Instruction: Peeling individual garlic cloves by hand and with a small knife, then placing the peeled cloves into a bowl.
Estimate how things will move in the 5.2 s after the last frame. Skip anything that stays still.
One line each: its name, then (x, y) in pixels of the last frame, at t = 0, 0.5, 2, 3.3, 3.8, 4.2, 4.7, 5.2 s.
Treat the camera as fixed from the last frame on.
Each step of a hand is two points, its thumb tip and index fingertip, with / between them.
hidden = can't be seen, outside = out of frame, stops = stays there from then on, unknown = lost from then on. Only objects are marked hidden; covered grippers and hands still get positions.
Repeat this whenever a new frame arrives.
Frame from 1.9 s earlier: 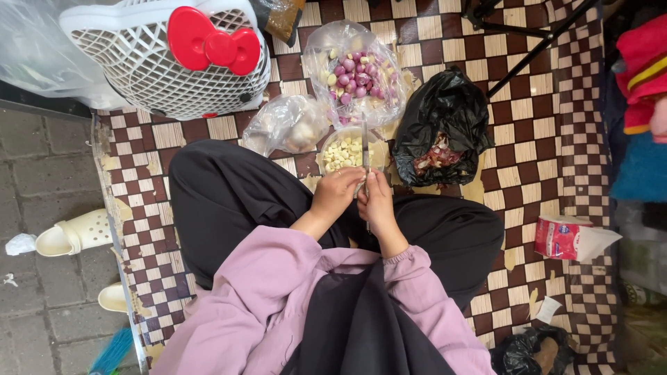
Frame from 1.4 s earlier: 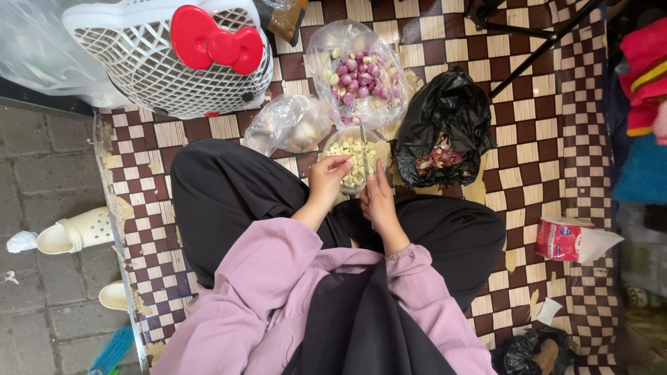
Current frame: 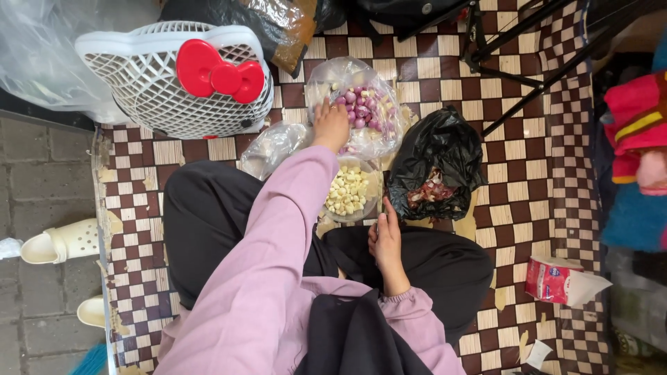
small kitchen knife: (381, 202) (384, 201) (382, 200) (365, 201) (356, 200) (357, 200) (367, 201) (358, 202)
peeled garlic clove: hidden hidden (350, 211) (355, 199) stops
left hand: (347, 120)/(340, 109) (337, 125)/(337, 113) (349, 221)/(349, 211) (349, 197)/(350, 194) (352, 201)/(351, 199) (351, 204)/(352, 202) (349, 199)/(349, 193) (350, 200)/(350, 196)
right hand: (386, 214)/(386, 198) (387, 214)/(388, 198) (384, 214)/(384, 198) (363, 219)/(363, 199) (359, 217)/(359, 201) (360, 214)/(360, 205) (367, 216)/(366, 201) (358, 218)/(356, 201)

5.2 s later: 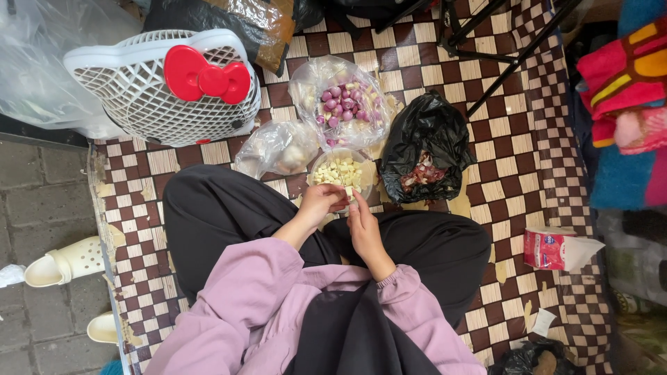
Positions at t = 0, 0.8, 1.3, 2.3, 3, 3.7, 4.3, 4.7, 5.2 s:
small kitchen knife: (352, 192) (355, 195) (347, 195) (373, 183) (373, 180) (375, 181) (348, 198) stops
peeled garlic clove: hidden hidden hidden hidden hidden (359, 99) (344, 196) (346, 204) (341, 199)
left hand: (345, 192)/(344, 188) (348, 197)/(345, 193) (344, 198)/(344, 194) (346, 138)/(355, 129) (358, 83)/(359, 87) (359, 106)/(358, 95) (343, 201)/(341, 191) (341, 210)/(345, 206) (338, 204)/(338, 196)
right hand: (353, 207)/(350, 192) (353, 205)/(353, 193) (352, 204)/(354, 195) (376, 194)/(378, 181) (377, 194)/(378, 181) (380, 195)/(381, 180) (356, 215)/(353, 196) (359, 213)/(350, 202) (360, 210)/(357, 194)

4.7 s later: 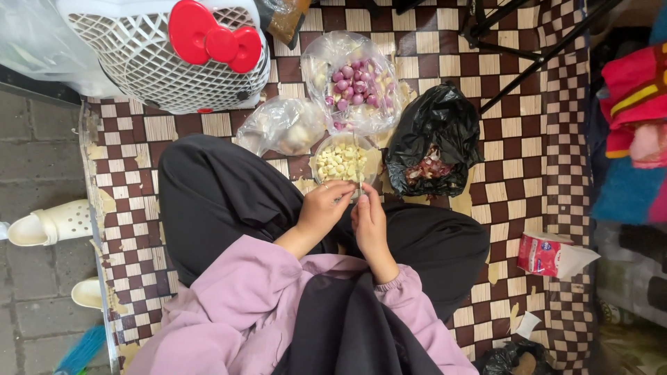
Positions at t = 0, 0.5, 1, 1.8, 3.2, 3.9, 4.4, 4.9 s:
small kitchen knife: (360, 179) (358, 179) (353, 178) (359, 178) (377, 176) (378, 180) (383, 177) (382, 176)
left hand: (350, 192)/(355, 188) (346, 185)/(346, 178) (346, 186)/(349, 183) (347, 184)/(348, 180) (322, 104)/(324, 107) (320, 104)/(321, 104) (339, 129)/(347, 125) (312, 78)/(313, 74)
right hand: (367, 197)/(358, 185) (368, 194)/(365, 178) (362, 194)/(354, 182) (356, 192)/(356, 177) (379, 186)/(390, 168) (381, 188)/(390, 168) (384, 186)/(393, 168) (384, 184)/(390, 168)

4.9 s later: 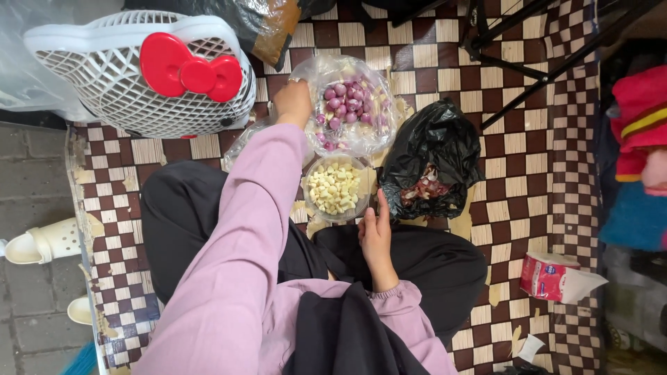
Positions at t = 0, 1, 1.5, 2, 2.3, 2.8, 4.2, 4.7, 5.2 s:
small kitchen knife: (370, 200) (349, 204) (344, 208) (342, 203) (343, 202) (344, 202) (337, 201) (340, 199) (342, 204)
left hand: (301, 94)/(303, 90) (337, 205)/(337, 197) (336, 209)/(336, 198) (337, 208)/(335, 195) (337, 210)/(336, 202) (341, 211)/(339, 201) (335, 204)/(333, 195) stops
right hand: (372, 209)/(379, 191) (352, 224)/(352, 202) (348, 225)/(343, 210) (349, 221)/(344, 205) (352, 218)/(346, 203) (353, 215)/(346, 208) (344, 217)/(338, 203) (347, 213)/(340, 205) (340, 212)/(341, 204)

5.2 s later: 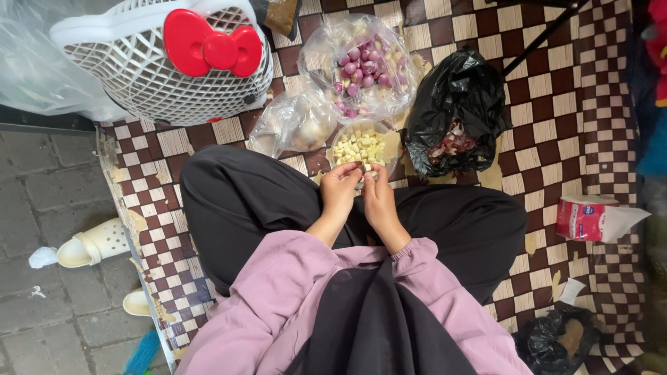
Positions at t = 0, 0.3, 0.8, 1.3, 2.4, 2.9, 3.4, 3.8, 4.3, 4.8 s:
small kitchen knife: (369, 167) (371, 165) (386, 162) (407, 156) (410, 151) (409, 162) (378, 171) (374, 167) (379, 165) (391, 169)
peeled garlic clove: hidden hidden hidden hidden (354, 78) (365, 149) (369, 170) (369, 172) (377, 174) hidden
left hand: (361, 170)/(357, 162) (363, 169)/(359, 163) (361, 165)/(354, 162) (345, 96)/(350, 86) (359, 87)/(356, 87) (367, 157)/(362, 146) (369, 174)/(366, 166) (366, 177)/(368, 169) (371, 174)/(373, 173) (357, 123)/(361, 119)
right hand: (368, 175)/(367, 167) (371, 174)/(369, 167) (388, 172)/(391, 154) (413, 170)/(414, 152) (415, 167)/(412, 151) (417, 172)/(415, 156) (389, 192)/(381, 175) (384, 188)/(375, 173) (389, 177)/(379, 168) (398, 175)/(397, 159)

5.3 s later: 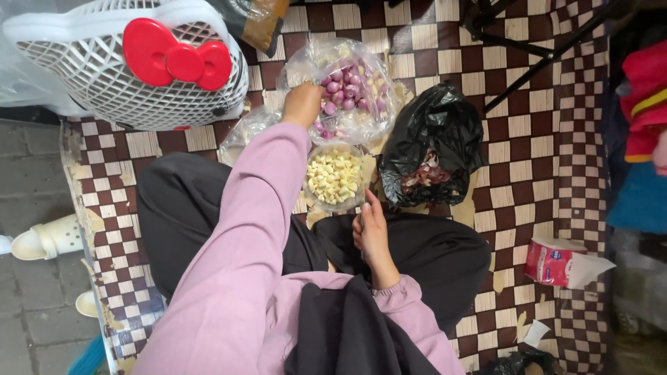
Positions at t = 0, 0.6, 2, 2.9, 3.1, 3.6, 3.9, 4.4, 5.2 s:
small kitchen knife: (364, 195) (361, 193) (327, 210) (340, 192) (346, 192) (364, 187) stops
left hand: (315, 95)/(318, 97) (319, 96)/(319, 97) (329, 204)/(331, 202) (330, 201)/(326, 198) (322, 185)/(327, 177) (344, 108)/(351, 108) (363, 100)/(376, 92) (375, 83)/(378, 69) (364, 100)/(371, 83)
right hand: (369, 203)/(367, 189) (367, 204)/(365, 189) (336, 232)/(334, 204) (348, 207)/(347, 192) (353, 203)/(356, 194) (370, 197)/(369, 184) stops

